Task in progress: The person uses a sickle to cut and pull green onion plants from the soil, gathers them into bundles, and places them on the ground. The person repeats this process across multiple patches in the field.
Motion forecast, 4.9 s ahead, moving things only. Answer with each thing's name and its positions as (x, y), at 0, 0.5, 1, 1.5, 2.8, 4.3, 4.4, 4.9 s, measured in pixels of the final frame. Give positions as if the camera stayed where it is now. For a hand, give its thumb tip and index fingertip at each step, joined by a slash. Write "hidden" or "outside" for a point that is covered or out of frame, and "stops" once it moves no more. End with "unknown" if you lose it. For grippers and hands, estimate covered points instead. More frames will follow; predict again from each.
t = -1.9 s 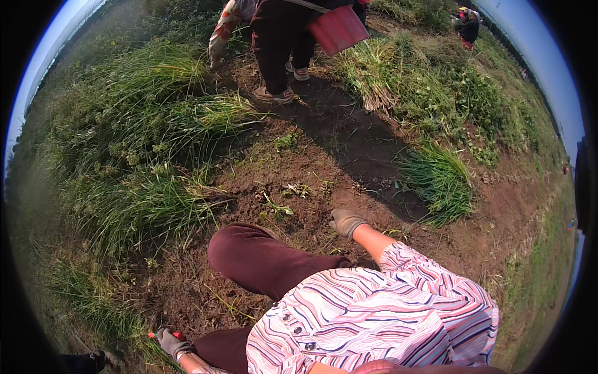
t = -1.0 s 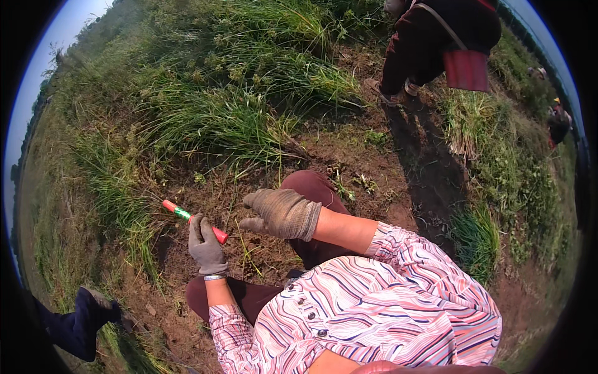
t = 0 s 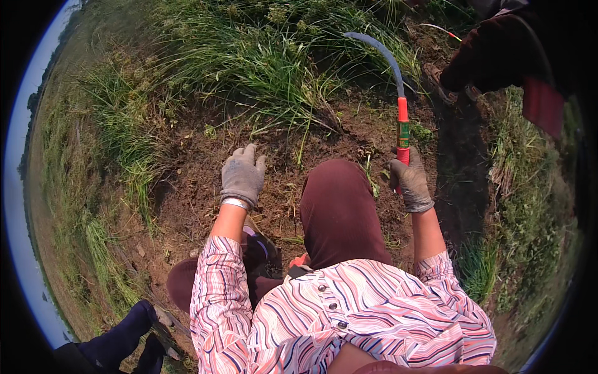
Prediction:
sickle with red and green handle: (403, 106) (353, 127) (339, 136) (343, 137) (354, 146) (368, 189) (373, 183) (358, 135)
bunch of green onion plants: (271, 89) (271, 89) (271, 89) (267, 71) (264, 81) (270, 86) (267, 89) (200, 118)
left hand: (263, 157)/(251, 147) (288, 146)/(293, 130) (318, 98)/(331, 91) (309, 105)/(308, 104) (299, 105)/(307, 102) (307, 112)/(310, 114) (303, 117)/(305, 117) (227, 141)/(230, 140)
right hand: (389, 161)/(392, 153) (352, 157)/(356, 161) (341, 166)/(348, 164) (343, 167)/(347, 170) (359, 175)/(365, 176) (360, 217)/(365, 215) (362, 211)/(366, 209) (349, 163)/(354, 169)

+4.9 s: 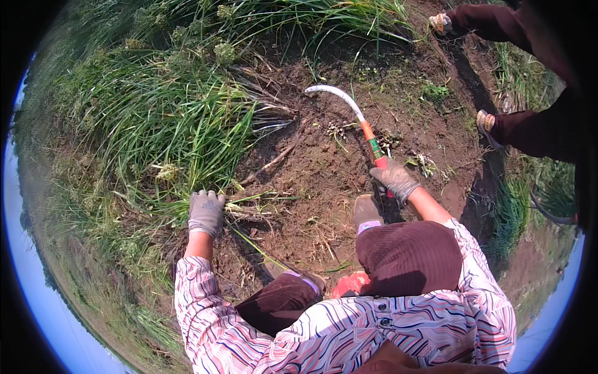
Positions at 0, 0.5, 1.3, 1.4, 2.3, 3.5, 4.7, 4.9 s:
sickle with red and green handle: (366, 128) (320, 97) (344, 110) (339, 113) (370, 160) (348, 124) (296, 112) (302, 103)
bunch of green onion plants: (173, 201) (177, 134) (193, 120) (190, 124) (197, 156) (182, 174) (178, 109) (177, 116)
left hand: (218, 205)/(219, 201) (219, 129)/(227, 110) (240, 107)/(245, 100) (239, 117)/(244, 111) (243, 155)/(244, 150) (218, 187)/(218, 186) (220, 87)/(217, 75) (220, 106)/(221, 97)
right hand: (370, 171)/(376, 173) (333, 142)/(338, 143) (355, 154)/(361, 152) (353, 155)/(358, 153) (384, 190)/(386, 183) (362, 162)/(369, 156) (316, 150)/(320, 143) (321, 139)/(325, 137)

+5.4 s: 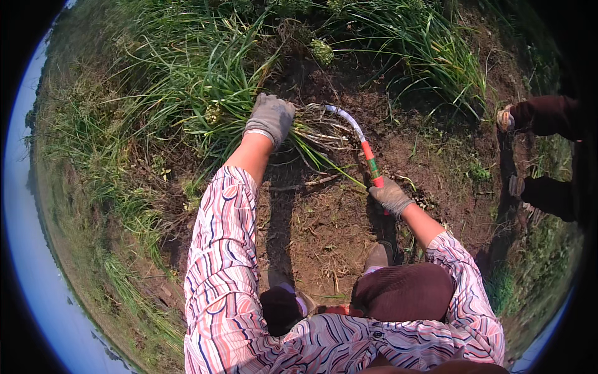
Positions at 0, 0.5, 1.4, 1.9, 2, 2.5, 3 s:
sickle with red and green handle: (367, 150) (397, 179) (375, 185) (409, 187) (410, 186) (359, 178) (442, 180)
bunch of green onion plants: (234, 110) (216, 147) (226, 125) (215, 162) (211, 173) (159, 219) (182, 354)
left hand: (282, 116)/(284, 113) (263, 168)/(264, 162) (277, 134)/(284, 121) (264, 192)/(264, 179) (265, 201)/(260, 189) (210, 246)/(207, 235) (226, 348)/(214, 339)
right hand: (372, 190)/(375, 186) (395, 219)/(398, 211) (384, 220)/(388, 212) (401, 229)/(407, 224) (402, 229)/(407, 224) (379, 215)/(384, 207) (438, 224)/(442, 223)

